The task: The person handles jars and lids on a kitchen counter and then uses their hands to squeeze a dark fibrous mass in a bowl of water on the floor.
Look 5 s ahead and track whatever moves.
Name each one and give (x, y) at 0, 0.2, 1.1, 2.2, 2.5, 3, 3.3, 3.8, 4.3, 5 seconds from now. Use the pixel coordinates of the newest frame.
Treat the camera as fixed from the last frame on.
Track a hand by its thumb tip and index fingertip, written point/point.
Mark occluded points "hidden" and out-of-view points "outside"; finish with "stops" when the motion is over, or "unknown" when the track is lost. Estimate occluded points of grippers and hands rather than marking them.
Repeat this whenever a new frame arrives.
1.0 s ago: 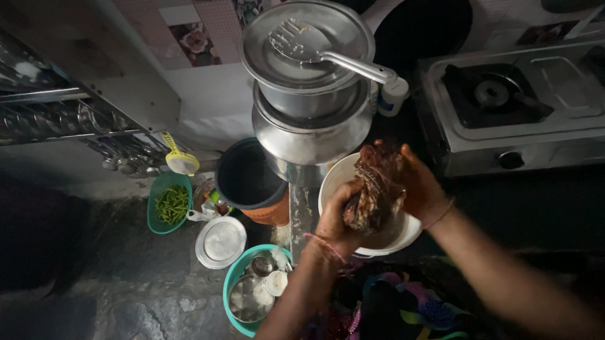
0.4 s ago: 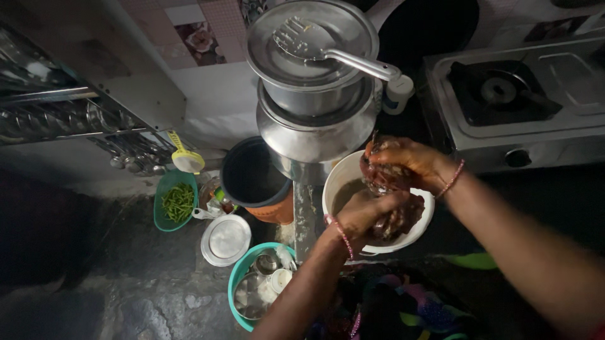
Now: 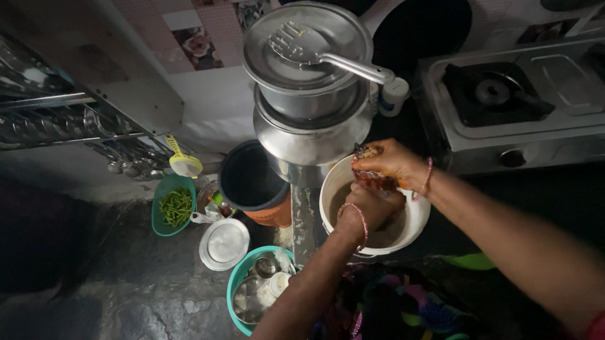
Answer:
dark fibrous tamarind pulp: (376, 181) (369, 181) (391, 186) (374, 183) (374, 188) (380, 188) (389, 186) (393, 193) (376, 189) (374, 189)
left hand: (401, 200)/(371, 196) (395, 195)/(365, 191) (384, 183)/(411, 185) (403, 201)/(366, 187) (396, 204)/(362, 190) (389, 204)/(362, 191) (386, 193)/(401, 185) (407, 212)/(405, 200) (387, 210)/(361, 189) (388, 199)/(356, 180)
right hand: (357, 166)/(356, 163) (354, 169)/(354, 170) (432, 145)/(376, 130) (361, 179)/(359, 174) (360, 173)/(358, 170) (371, 156)/(368, 155) (430, 130)/(379, 124) (384, 177)/(374, 170) (363, 187)/(356, 180) (365, 171)/(361, 166)

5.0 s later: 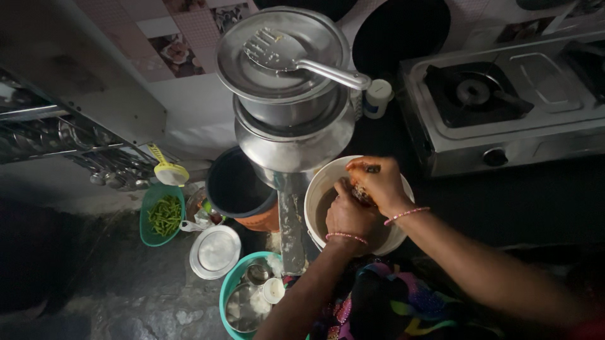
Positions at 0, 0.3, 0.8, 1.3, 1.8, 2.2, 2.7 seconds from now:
dark fibrous tamarind pulp: (361, 191) (362, 190) (364, 194) (385, 194) (382, 190) (372, 189) (359, 180)
left hand: (375, 201)/(343, 182) (379, 202)/(336, 170) (370, 209)/(344, 168) (381, 213)/(361, 179) (372, 195)/(392, 200) (396, 218)/(385, 193) (379, 205)/(352, 182)
right hand: (352, 173)/(347, 169) (356, 169)/(352, 166) (360, 181)/(364, 176) (379, 169)/(380, 179) (419, 160)/(365, 140) (359, 192)/(354, 174) (346, 180)/(347, 172)

